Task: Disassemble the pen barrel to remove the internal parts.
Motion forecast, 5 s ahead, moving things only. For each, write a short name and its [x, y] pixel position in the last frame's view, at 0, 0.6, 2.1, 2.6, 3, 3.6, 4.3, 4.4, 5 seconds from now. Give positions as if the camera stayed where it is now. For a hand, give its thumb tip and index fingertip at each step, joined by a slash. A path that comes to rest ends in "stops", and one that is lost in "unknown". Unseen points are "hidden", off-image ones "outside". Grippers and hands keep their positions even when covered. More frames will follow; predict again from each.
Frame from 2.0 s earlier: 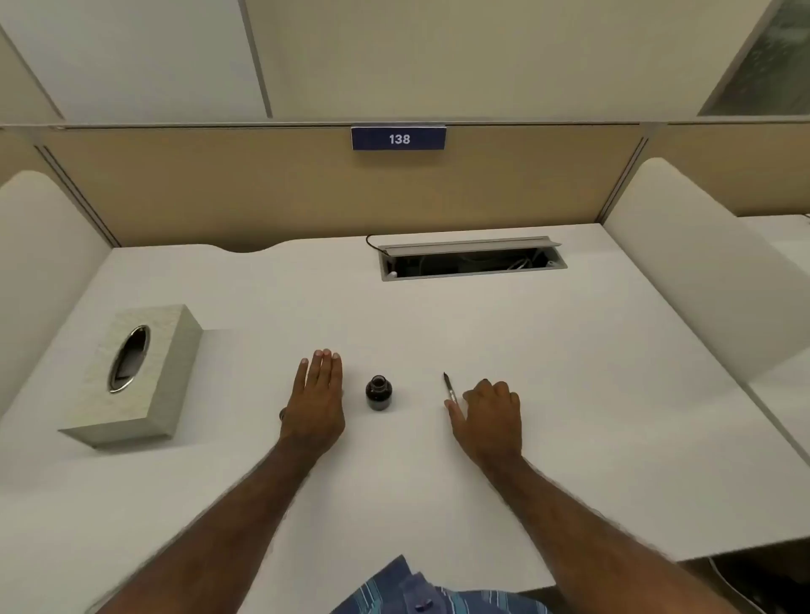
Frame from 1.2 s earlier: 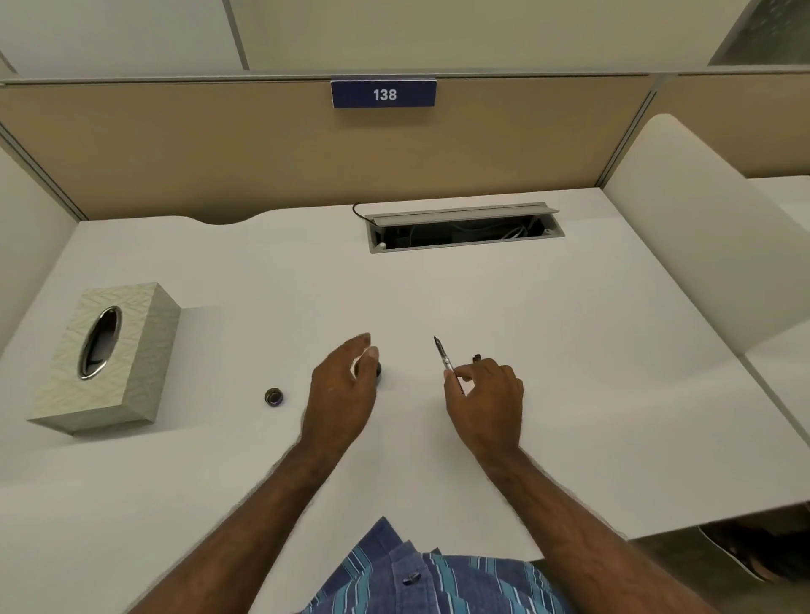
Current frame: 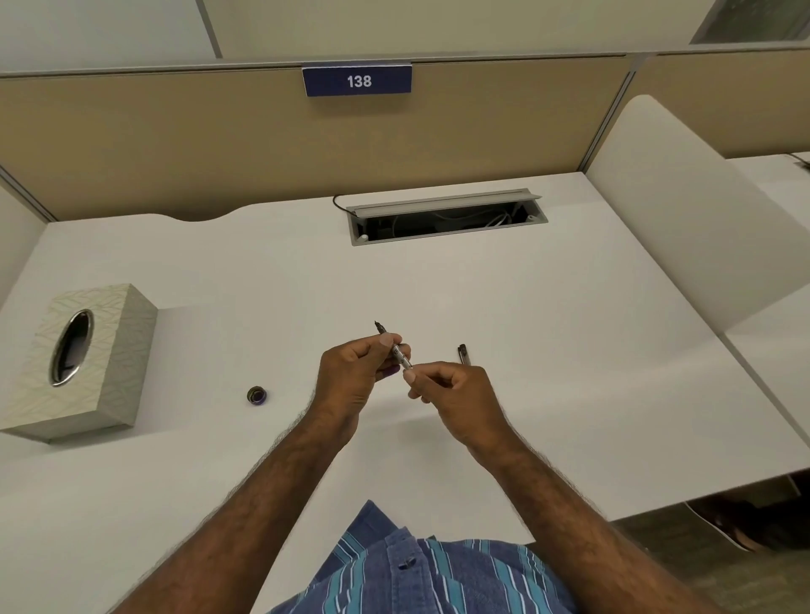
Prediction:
silver patterned pen barrel: [405, 363] [404, 364] [410, 374] [405, 368] [407, 371] [406, 368] [413, 376] stops
left hand: [387, 339]/[399, 345] [383, 337]/[392, 341] [378, 337]/[389, 339] [378, 337]/[388, 337] [377, 336]/[389, 338] [380, 337]/[390, 339] [383, 340]/[392, 342] [382, 340]/[392, 341] [367, 332]/[377, 334]
right hand: [411, 370]/[406, 376] [416, 366]/[408, 374] [422, 372]/[408, 381] [415, 376]/[409, 373] [416, 374]/[409, 374] [414, 379]/[409, 374] [419, 377]/[410, 376] [418, 380]/[410, 379] [423, 396]/[419, 388]

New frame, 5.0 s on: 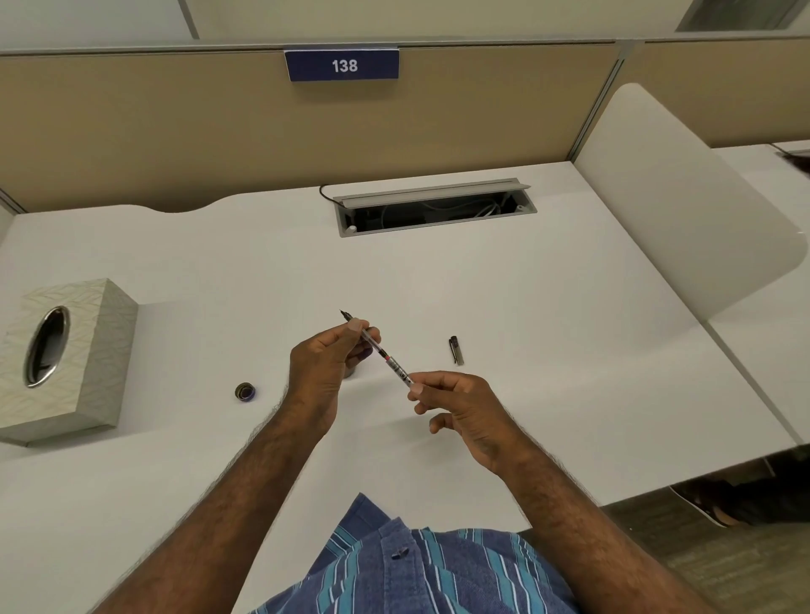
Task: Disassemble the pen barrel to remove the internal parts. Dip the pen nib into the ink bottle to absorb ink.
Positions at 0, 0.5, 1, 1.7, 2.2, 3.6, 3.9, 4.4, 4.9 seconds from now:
pen nib section with red ink converter: [366, 335] [349, 337] [336, 346] [319, 367] [328, 355] [341, 342] stops
silver patterned pen barrel: [401, 373] [428, 367] [423, 355] [414, 366] [393, 373] stops
left hand: [357, 326]/[368, 328] [334, 325]/[345, 329] [321, 334]/[332, 336] [304, 354]/[318, 358] [312, 343]/[327, 346] [340, 353]/[341, 342] stops
right hand: [416, 389]/[411, 381] [439, 377]/[435, 379] [434, 373]/[429, 382] [411, 371]/[424, 373] [357, 381]/[360, 388] [354, 329]/[352, 325] [346, 325]/[341, 322] [342, 328]/[338, 328] [339, 321]/[343, 327]

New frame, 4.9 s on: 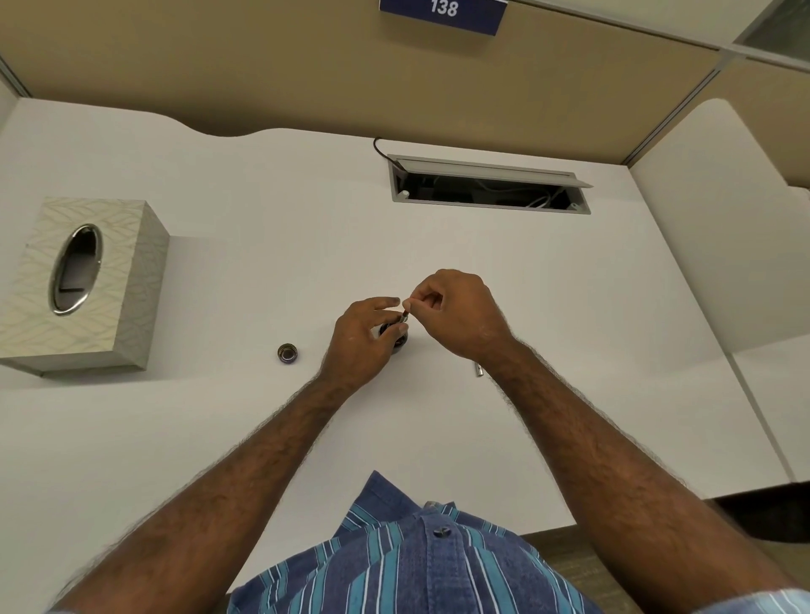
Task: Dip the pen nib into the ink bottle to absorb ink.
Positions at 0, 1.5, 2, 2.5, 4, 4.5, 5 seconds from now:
left hand: [400, 326]/[401, 317] [399, 323]/[400, 313] [397, 328]/[396, 310] [400, 330]/[391, 298] [403, 329]/[399, 293] [403, 328]/[395, 294] [405, 329]/[405, 296]

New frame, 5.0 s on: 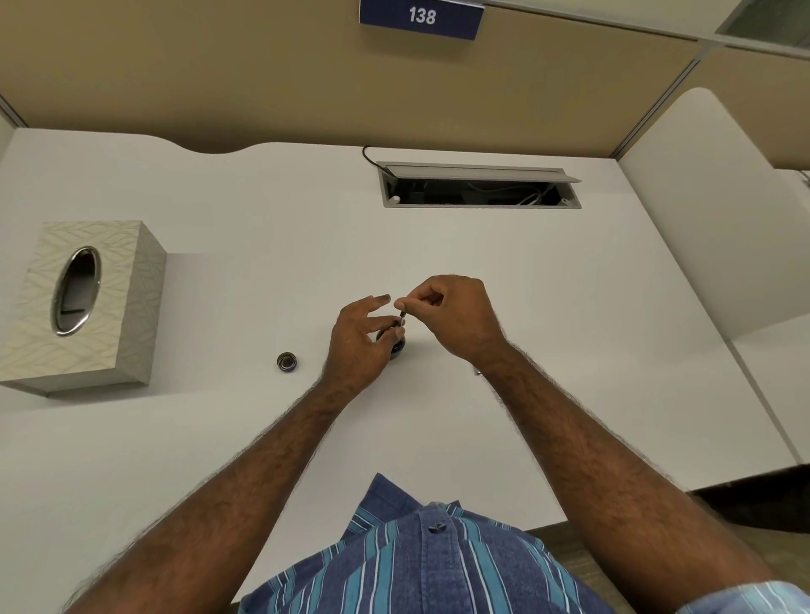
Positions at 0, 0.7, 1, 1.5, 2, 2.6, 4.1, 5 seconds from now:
left hand: [400, 332]/[398, 299] [398, 333]/[389, 303] [398, 333]/[391, 307] [400, 331]/[400, 304] [397, 330]/[398, 318] [398, 332]/[396, 310] [399, 332]/[396, 309] [400, 330]/[403, 300]

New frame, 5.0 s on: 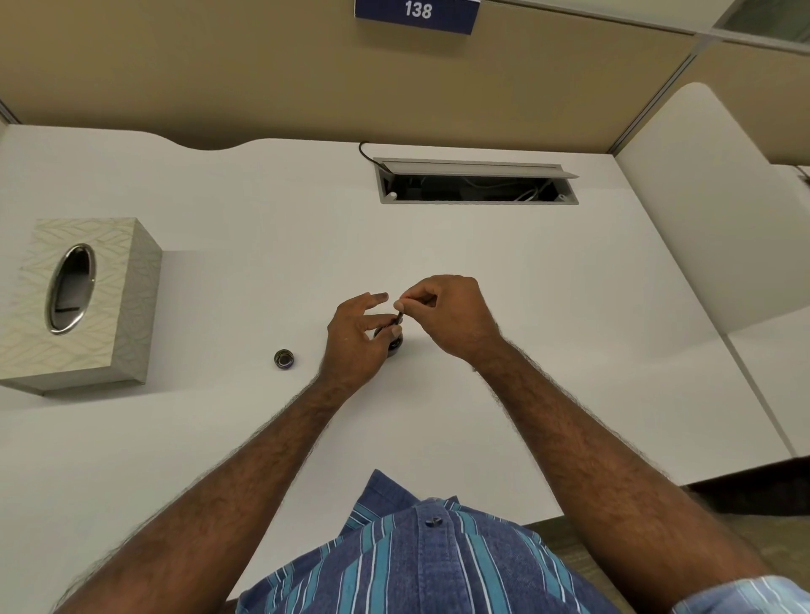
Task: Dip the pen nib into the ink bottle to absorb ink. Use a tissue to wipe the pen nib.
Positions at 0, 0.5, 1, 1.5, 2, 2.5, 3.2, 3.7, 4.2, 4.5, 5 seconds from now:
pen nib section with red ink converter: [399, 318] [403, 318] [410, 318] [416, 321] [425, 325] [422, 317] [387, 322] [382, 350] [333, 333] [282, 313] [248, 305]
left hand: [398, 327]/[400, 297] [382, 328]/[381, 306] [373, 333]/[377, 320] [368, 337]/[371, 326] [364, 343]/[368, 333] [391, 337]/[397, 339] [381, 317]/[387, 318] [383, 347]/[388, 346] [304, 336]/[311, 339] [146, 284]/[148, 284] [64, 298]/[70, 290]
right hand: [403, 302]/[404, 304] [410, 305]/[409, 307] [422, 307]/[422, 307] [431, 311]/[430, 311] [447, 317]/[444, 319] [449, 333]/[446, 334] [416, 342]/[406, 339] [395, 363]/[387, 354] [335, 341]/[333, 344] [287, 322]/[286, 326] [249, 314]/[249, 316]

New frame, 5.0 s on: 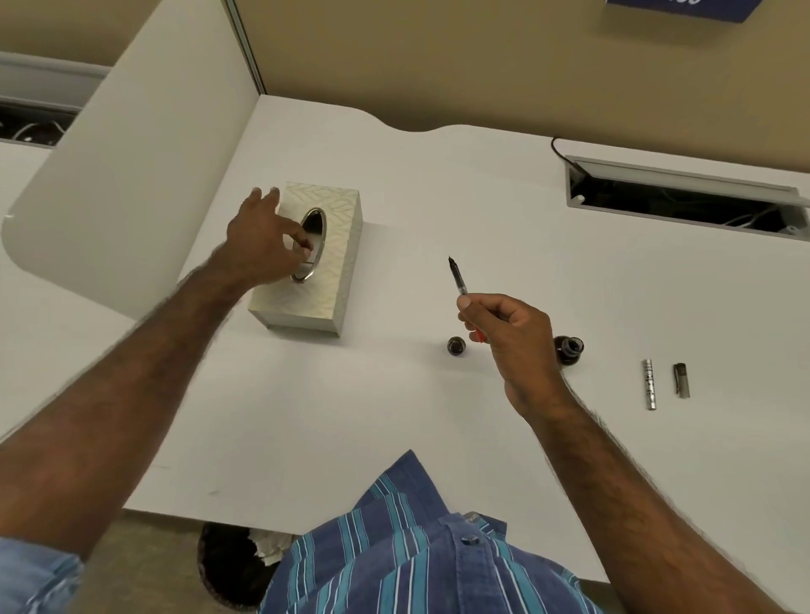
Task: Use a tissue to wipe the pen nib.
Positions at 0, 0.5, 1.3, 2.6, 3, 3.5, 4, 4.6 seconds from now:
pen nib section with red ink converter: [464, 295] [455, 289] [452, 290] [450, 293] [463, 288] [535, 303] [610, 324] [627, 311]
white tissue: hidden hidden hidden [302, 231] [345, 199] [461, 252] [597, 289] [637, 276]
left hand: [303, 253]/[306, 247] [296, 269]/[301, 267] [298, 256]/[293, 254] [291, 202]/[287, 200] [327, 178]/[316, 150] [442, 245]/[448, 236] [564, 272]/[589, 276] [614, 282]/[631, 266]
right hand: [465, 304]/[462, 306] [455, 298]/[452, 300] [452, 298]/[451, 299] [451, 299]/[448, 302] [465, 297]/[463, 298] [537, 316]/[529, 316] [615, 332]/[610, 328] [628, 322]/[625, 315]

